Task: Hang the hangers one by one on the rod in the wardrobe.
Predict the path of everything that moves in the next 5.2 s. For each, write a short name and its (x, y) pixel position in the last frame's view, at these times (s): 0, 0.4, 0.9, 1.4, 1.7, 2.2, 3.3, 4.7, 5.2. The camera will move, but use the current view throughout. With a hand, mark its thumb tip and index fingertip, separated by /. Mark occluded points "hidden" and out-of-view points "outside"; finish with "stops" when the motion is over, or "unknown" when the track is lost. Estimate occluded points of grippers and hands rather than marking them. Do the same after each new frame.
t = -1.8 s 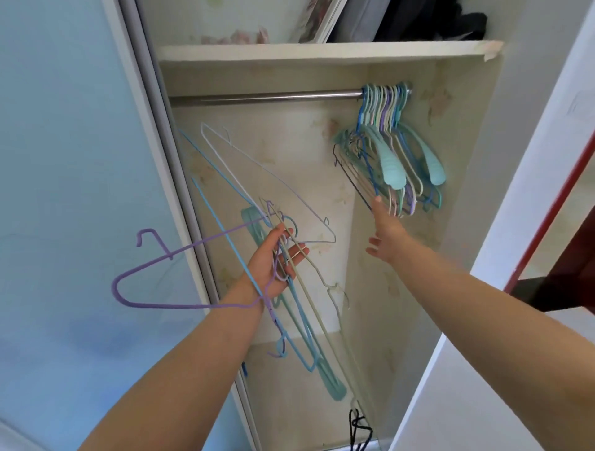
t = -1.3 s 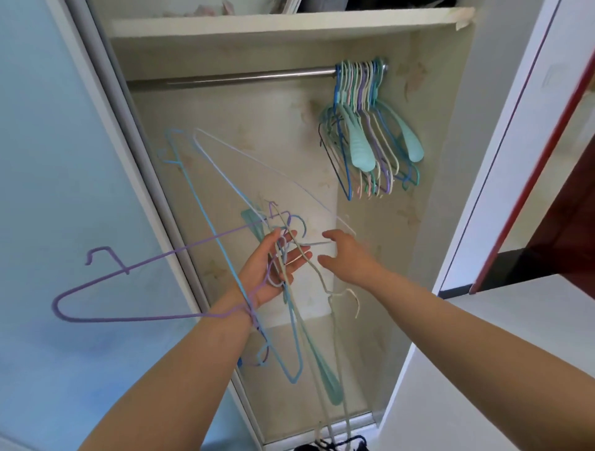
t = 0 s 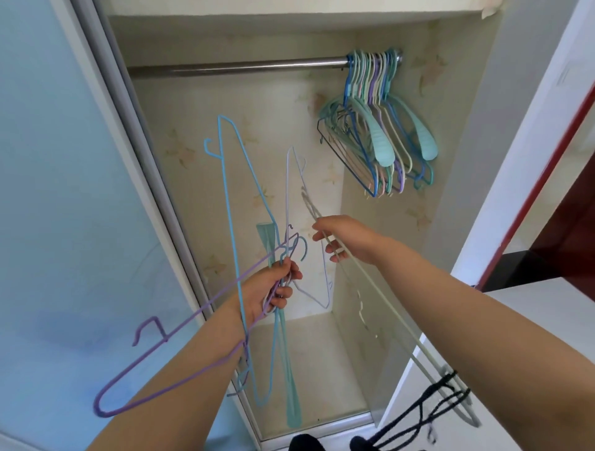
cream wire hanger: (383, 312) (317, 308) (360, 263) (349, 241) (342, 225) (324, 217) (338, 136) (338, 136) hidden
thin pale lavender wire hanger: (302, 232) (265, 234) (257, 241) (264, 242) (264, 237) (263, 230) (285, 205) (323, 195) (311, 121)
purple wire hanger: (209, 335) (214, 291) (226, 287) (227, 284) (231, 277) (234, 271) (185, 275) (202, 287) (214, 257)
mint green plastic hanger: (281, 325) (277, 324) (267, 328) (268, 328) (270, 322) (271, 314) (277, 281) (278, 297) (266, 254)
light blue wire hanger: (249, 251) (235, 261) (230, 260) (236, 258) (239, 253) (238, 246) (235, 232) (243, 248) (230, 197)
left hand: (288, 259)/(293, 271) (264, 256)/(268, 262) (258, 261)/(262, 265) (262, 258)/(265, 264) (264, 253)/(266, 258) (263, 244)/(266, 251) (274, 214)/(282, 223) (282, 247)/(284, 242) (274, 202)/(276, 196)
right hand: (311, 226)/(311, 232) (332, 209)/(330, 224) (375, 138)/(351, 162) (346, 148)/(339, 167) (327, 206)/(324, 186) (338, 206)/(331, 199) (352, 174)/(369, 136) (335, 241)/(339, 246) (330, 121)/(319, 154)

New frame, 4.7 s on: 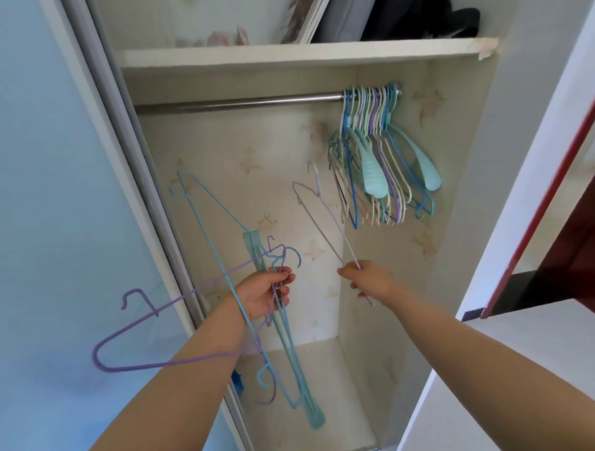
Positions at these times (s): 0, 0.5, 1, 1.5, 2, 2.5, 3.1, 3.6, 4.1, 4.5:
thin pale lavender wire hanger: (327, 223) (314, 152) (341, 164) (344, 174) stops
purple wire hanger: (205, 321) (213, 290) (212, 304) (311, 287) (299, 285) (331, 260) (317, 336) (331, 350) (309, 238) (318, 161)
mint green plastic hanger: (283, 330) (270, 285) (273, 292) (255, 296) (266, 318) (268, 317) (261, 318) (259, 337) (266, 325) (280, 287)
light blue wire hanger: (246, 279) (234, 228) (235, 224) (253, 225) (228, 263) (228, 269) (262, 262) (235, 282) (224, 268) (233, 223)
left hand: (286, 276)/(288, 272) (278, 232)/(279, 226) (274, 220)/(286, 223) (260, 249)/(270, 246) (241, 266)/(250, 267) (254, 253)/(272, 261) (283, 268)/(290, 280) (247, 268)/(272, 287) (244, 250)/(255, 278) (258, 213)/(271, 230)
right hand: (340, 270)/(344, 275) (332, 152)/(322, 183) (347, 176)/(358, 192) (290, 234)/(287, 251) (363, 293)/(342, 255) (354, 293)/(375, 266) (338, 274)/(345, 238) (361, 313)/(379, 331) (352, 247)/(334, 233) (347, 167)/(339, 146)

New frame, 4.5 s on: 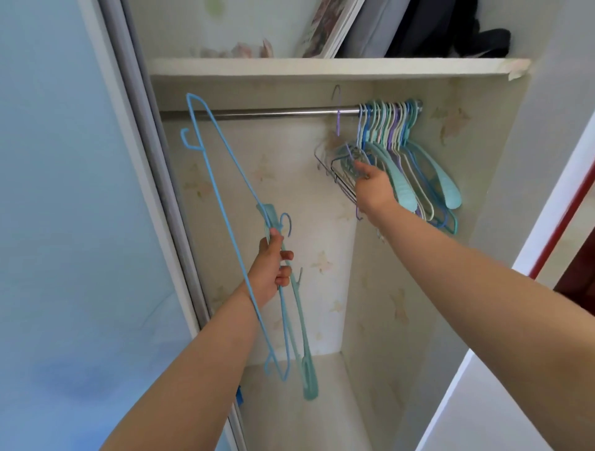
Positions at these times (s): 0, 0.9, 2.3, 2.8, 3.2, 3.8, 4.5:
purple wire hanger: (339, 177) (347, 189) stops
mint green plastic hanger: (291, 302) (308, 308) (322, 332) (303, 282) (310, 244) (291, 279) (318, 193)
light blue wire hanger: (246, 234) (238, 243) (273, 291) (271, 277) (249, 283) (252, 266) (253, 270)
left hand: (273, 225)/(284, 243) (294, 250)/(289, 248) (246, 289)/(254, 283) (240, 267)/(250, 269) (244, 268)/(247, 257) (245, 215)/(245, 223) (245, 231)/(249, 226)
right hand: (366, 183)/(357, 161) (323, 334)/(330, 349) (347, 326)/(345, 329) (335, 270)/(332, 278) (332, 242)/(326, 245) (328, 271)/(327, 266) (361, 184)/(362, 183)

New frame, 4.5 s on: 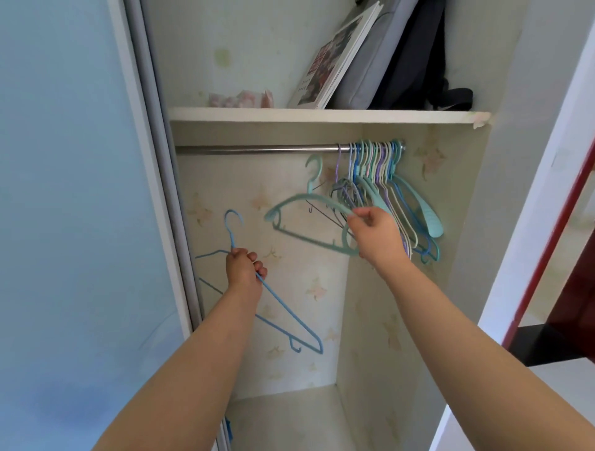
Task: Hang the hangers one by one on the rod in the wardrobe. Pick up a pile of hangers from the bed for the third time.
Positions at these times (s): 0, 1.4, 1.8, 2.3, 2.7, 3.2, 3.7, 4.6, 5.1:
mint green plastic hanger: (311, 221) (344, 202) (344, 202) (344, 202) (344, 202) (344, 202) hidden hidden hidden
light blue wire hanger: (249, 293) (323, 338) (315, 262) (320, 215) (329, 215) (329, 215) hidden hidden hidden
left hand: (243, 256)/(247, 251) (317, 295)/(324, 301) (292, 290)/(289, 285) (280, 277)/(276, 269) (292, 309)/(303, 302) outside unknown
right hand: (350, 213)/(351, 212) (376, 311)/(400, 327) (374, 286)/(378, 292) (348, 224)/(341, 205) (365, 271)/(367, 251) outside unknown

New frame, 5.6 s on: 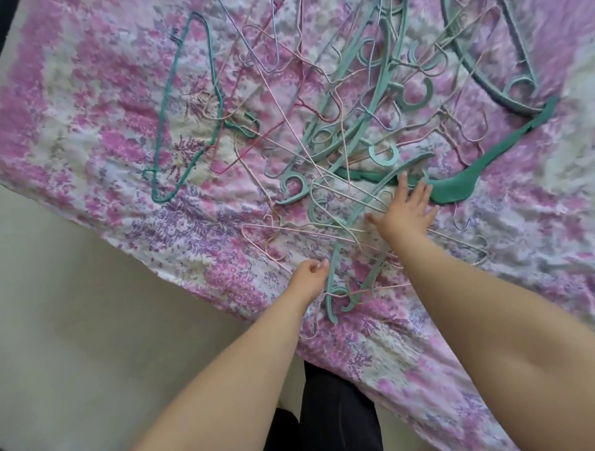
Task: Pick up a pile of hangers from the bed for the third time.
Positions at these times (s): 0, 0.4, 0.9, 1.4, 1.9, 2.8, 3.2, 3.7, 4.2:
tangled bunch of mint, pink and white hangers: (346, 177) (344, 191) (318, 175) (320, 189) (326, 214) (308, 256) (280, 277) (258, 334) (233, 398)
teal wire hanger: (188, 112) (188, 112) (188, 112) (188, 112) (188, 112) (188, 112) (183, 138) (211, 136) (247, 152)
wide dark green plastic hanger: (453, 189) (442, 204) (387, 238) (382, 237) (407, 241) (400, 262) (380, 301) (385, 352) (391, 392)
gray-green curved plastic hanger: (370, 84) (370, 84) (370, 86) (378, 88) (391, 135) (365, 193) (356, 215) hidden hidden
left hand: (328, 259)/(323, 265) (349, 229)/(313, 248) (283, 212)/(257, 214) (310, 212)/(300, 231) (307, 243)/(313, 259) (302, 300)/(264, 278) (269, 333)/(239, 302) (222, 395)/(207, 358) outside
right hand: (368, 213)/(407, 173) (365, 190)/(403, 144) (342, 163)/(369, 142) (321, 157)/(348, 117) (315, 240)/(340, 195) (315, 275)/(324, 274) (281, 305)/(298, 290) (179, 410)/(251, 402) outside/(202, 408)

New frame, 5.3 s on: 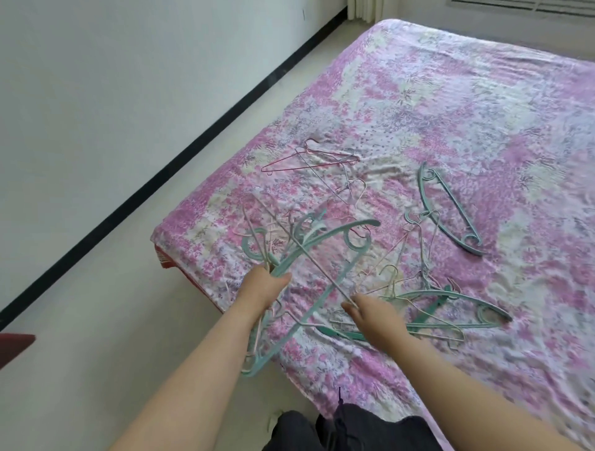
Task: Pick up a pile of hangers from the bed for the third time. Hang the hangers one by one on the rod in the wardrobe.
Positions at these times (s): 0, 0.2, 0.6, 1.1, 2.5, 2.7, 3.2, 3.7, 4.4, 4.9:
tangled bunch of mint, pink and white hangers: (293, 265) (285, 245) (274, 258) (220, 235) outside outside outside outside hidden hidden
teal wire hanger: hidden hidden hidden (300, 223) (152, 238) (122, 277) (118, 338) outside outside outside
left hand: (290, 272)/(280, 278) (275, 259)/(267, 266) (265, 271)/(258, 276) (203, 247)/(182, 262) outside outside outside outside unknown
right hand: (341, 302)/(354, 308) (353, 297)/(359, 294) (357, 237)/(366, 229) (309, 234)/(310, 226) (112, 320)/(114, 323) (32, 365)/(36, 388) (17, 446)/(22, 429) outside unknown

